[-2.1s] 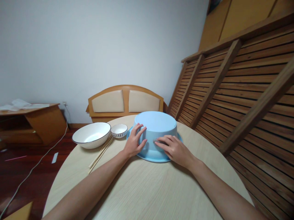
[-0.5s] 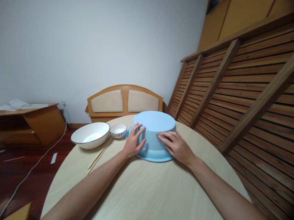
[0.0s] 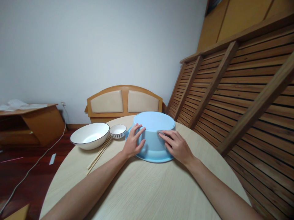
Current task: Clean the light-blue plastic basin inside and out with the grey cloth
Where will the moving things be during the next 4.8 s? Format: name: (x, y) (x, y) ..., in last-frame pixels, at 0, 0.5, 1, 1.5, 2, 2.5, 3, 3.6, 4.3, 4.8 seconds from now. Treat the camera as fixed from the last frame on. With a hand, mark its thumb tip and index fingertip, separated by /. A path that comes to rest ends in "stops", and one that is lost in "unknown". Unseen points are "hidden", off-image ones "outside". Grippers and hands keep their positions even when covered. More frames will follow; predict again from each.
grey cloth: (161, 132) (158, 132) (158, 132) (172, 135) (157, 136) (167, 131) (163, 142) (156, 138) (160, 143) (161, 145)
right hand: (165, 141)/(157, 135) (164, 137)/(156, 131) (164, 140)/(155, 132) (174, 133)/(169, 123) (161, 144)/(152, 137) (170, 137)/(164, 128) (154, 152)/(146, 150) (160, 146)/(152, 140) (149, 153)/(143, 150) (153, 161)/(146, 157)

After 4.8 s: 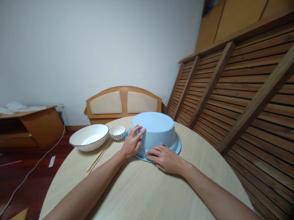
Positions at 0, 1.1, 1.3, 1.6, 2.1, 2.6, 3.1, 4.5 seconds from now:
grey cloth: (161, 145) (151, 157) (158, 150) (153, 157) (158, 148) (159, 152) (164, 144) (163, 139)
right hand: (153, 162)/(146, 158) (155, 161)/(150, 162) (146, 162)/(144, 161) (157, 160)/(153, 165) (146, 157)/(142, 155) (164, 152)/(158, 154) (153, 155)/(148, 153) (154, 148)/(146, 145)

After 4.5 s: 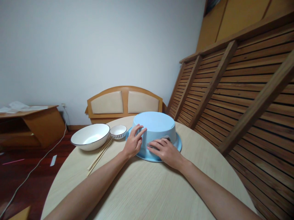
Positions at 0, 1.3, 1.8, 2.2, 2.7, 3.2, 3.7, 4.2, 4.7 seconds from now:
grey cloth: (164, 139) (159, 141) (161, 141) (158, 145) (156, 146) (158, 147) (159, 147) (164, 140) (164, 135)
left hand: (140, 138)/(147, 128) (144, 137)/(146, 128) (141, 136)/(144, 127) (138, 147)/(140, 141) (140, 154)/(140, 156) (139, 155)/(140, 156) (141, 156)/(141, 156) (143, 157)/(139, 157) (142, 157)/(141, 157)
right hand: (155, 148)/(147, 145) (162, 147)/(153, 140) (152, 154)/(146, 151) (147, 160)/(142, 156) (146, 157)/(141, 154) (150, 158)/(145, 157) (149, 156)/(145, 155) (154, 149)/(149, 147) (154, 148)/(147, 144)

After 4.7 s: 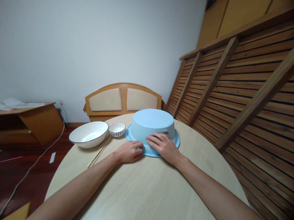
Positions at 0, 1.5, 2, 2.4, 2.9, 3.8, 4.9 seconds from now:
grey cloth: (163, 133) (156, 133) (156, 133) (157, 132) (155, 127) (149, 152) (151, 150)
right hand: (152, 145)/(146, 141) (157, 140)/(150, 134) (158, 140)/(151, 134) (160, 139)/(153, 133) (158, 136)/(151, 131) (155, 157)/(148, 157) (155, 154)/(148, 153)

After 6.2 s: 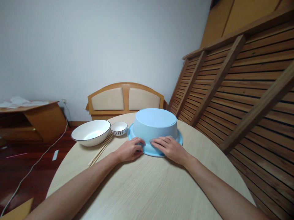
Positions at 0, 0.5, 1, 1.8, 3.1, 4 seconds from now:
grey cloth: (154, 142) (152, 145) (153, 145) (155, 145) (167, 136) (170, 128)
right hand: (160, 145)/(152, 142) (159, 148)/(150, 145) (159, 148)/(151, 145) (161, 148)/(153, 146) (162, 145)/(153, 141) (175, 134)/(168, 124)

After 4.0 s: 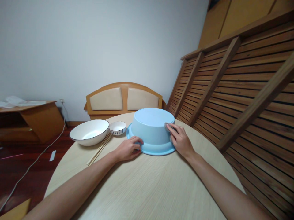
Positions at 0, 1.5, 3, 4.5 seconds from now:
grey cloth: (168, 127) (157, 131) (157, 142) (151, 144)
right hand: (173, 133)/(166, 124) (162, 139)/(153, 131) (147, 151)/(142, 147) (154, 148)/(148, 146)

